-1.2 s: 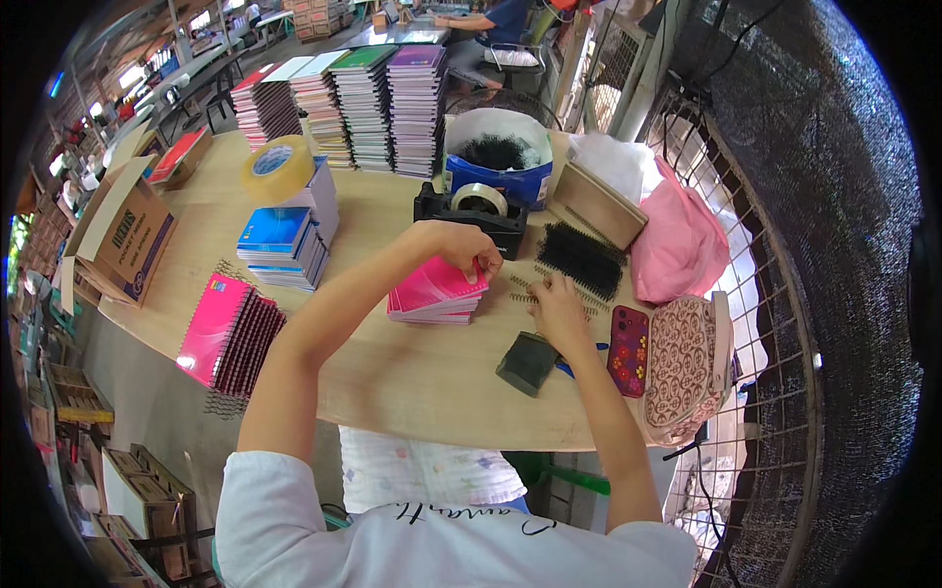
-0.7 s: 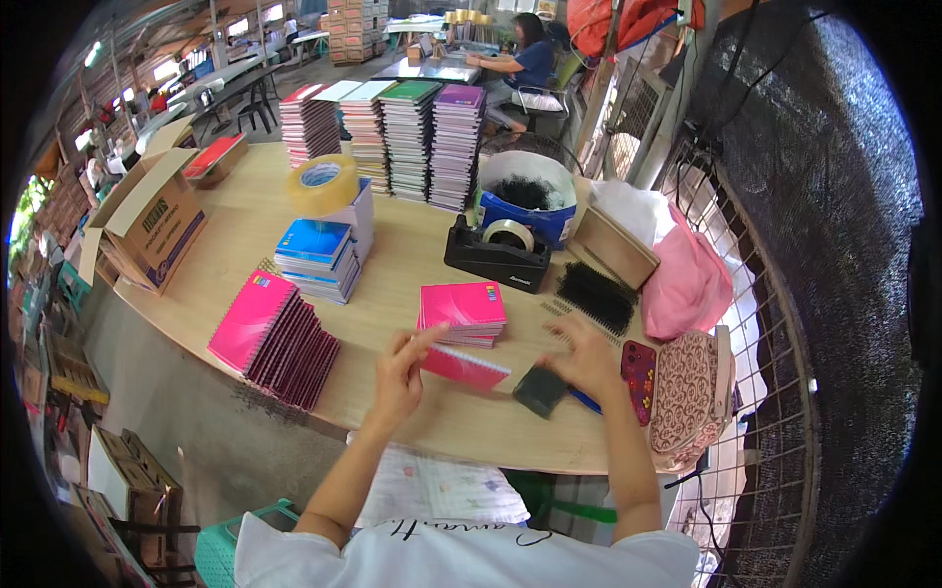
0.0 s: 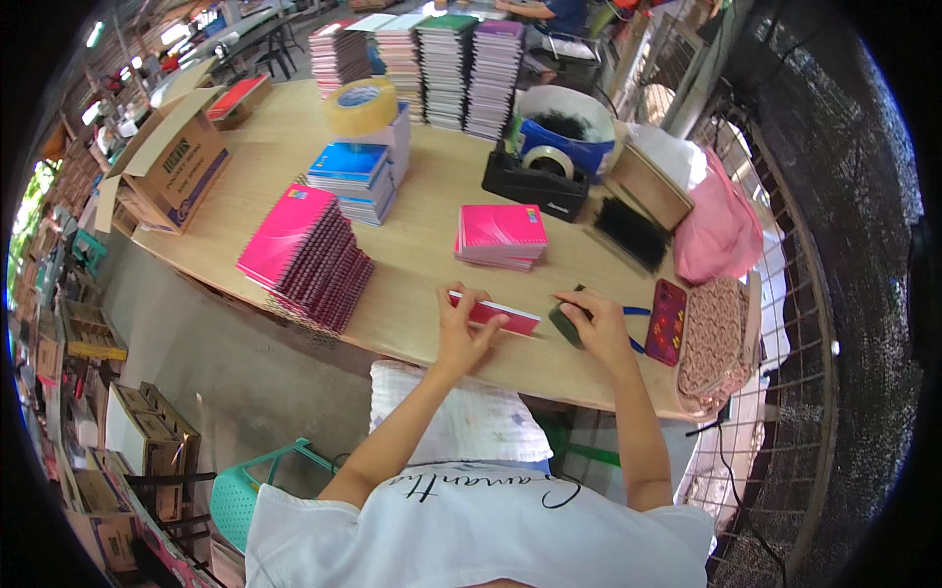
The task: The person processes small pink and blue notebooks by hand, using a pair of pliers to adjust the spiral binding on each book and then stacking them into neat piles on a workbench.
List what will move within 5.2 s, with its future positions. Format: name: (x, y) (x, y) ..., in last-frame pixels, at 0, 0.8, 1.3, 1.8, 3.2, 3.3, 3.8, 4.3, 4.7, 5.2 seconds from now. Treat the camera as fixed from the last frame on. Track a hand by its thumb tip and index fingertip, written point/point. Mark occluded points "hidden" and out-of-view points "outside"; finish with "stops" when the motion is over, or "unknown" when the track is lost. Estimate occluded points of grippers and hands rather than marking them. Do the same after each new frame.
small pink notebook: (497, 315) (502, 318) (505, 320) (498, 326) (513, 332) (515, 333) (522, 335) (522, 336) (512, 337) (512, 347)
wire spiral coil: hidden (562, 330) (553, 325) (572, 348) (575, 359) (570, 360) (552, 340) (538, 336) (529, 328) (532, 335)
dark green rubber pad: (568, 319) (568, 319) (568, 319) (568, 319) (565, 315) (548, 327) (560, 295) (524, 305) (546, 288) (550, 289)
blue-handled pliers: (630, 323) (630, 323) (630, 323) (630, 323) (630, 323) (630, 323) (630, 323) (630, 323) (630, 323) (588, 303)
left hand: (502, 317)/(487, 300) (506, 315)/(488, 302) (507, 318)/(488, 304) (502, 325)/(482, 310) (522, 335)/(494, 308) (524, 335)/(495, 306) (504, 322)/(486, 289) (491, 312)/(482, 279) (482, 314)/(467, 274) (494, 318)/(473, 267)
right hand: (565, 305)/(561, 296) (554, 328)/(553, 320) (537, 328)/(544, 321) (588, 296)/(599, 282) (564, 321)/(559, 323) (557, 330)/(556, 322) (564, 302)/(547, 306) (541, 301)/(529, 310) (571, 309)/(579, 275) (580, 313)/(587, 281)

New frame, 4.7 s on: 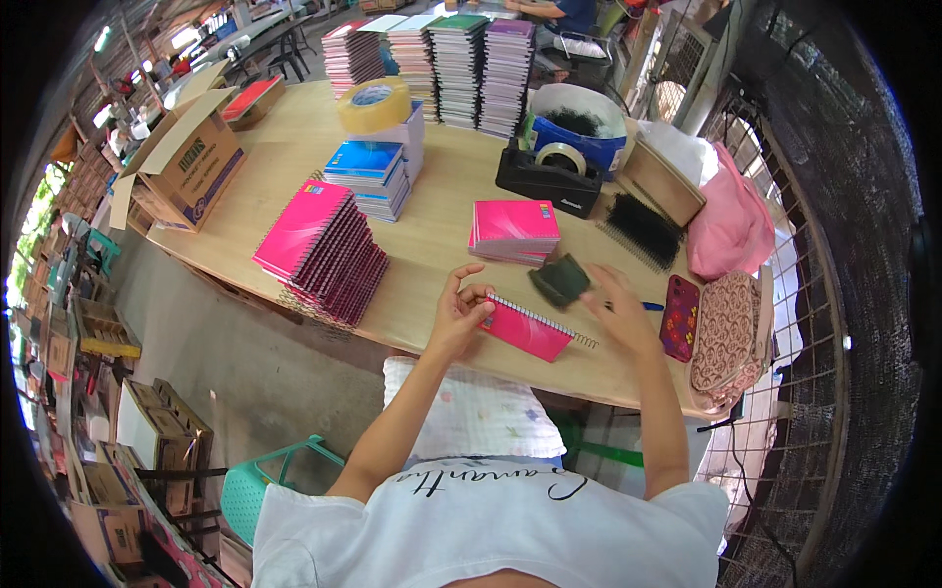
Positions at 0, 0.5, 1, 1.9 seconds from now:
small pink notebook: (525, 329) (525, 338) (513, 341) (297, 215)
wire spiral coil: (542, 320) (545, 326) (537, 332) (278, 190)
blue-handled pliers: (648, 307) (601, 296) (521, 298) (631, 324)
left hand: (496, 306)/(480, 267) (507, 309)/(486, 259) (501, 306)/(479, 253) (250, 229)/(247, 217)
right hand: (584, 302)/(592, 268) (593, 304)/(599, 272) (541, 305)/(538, 285) (629, 326)/(639, 314)

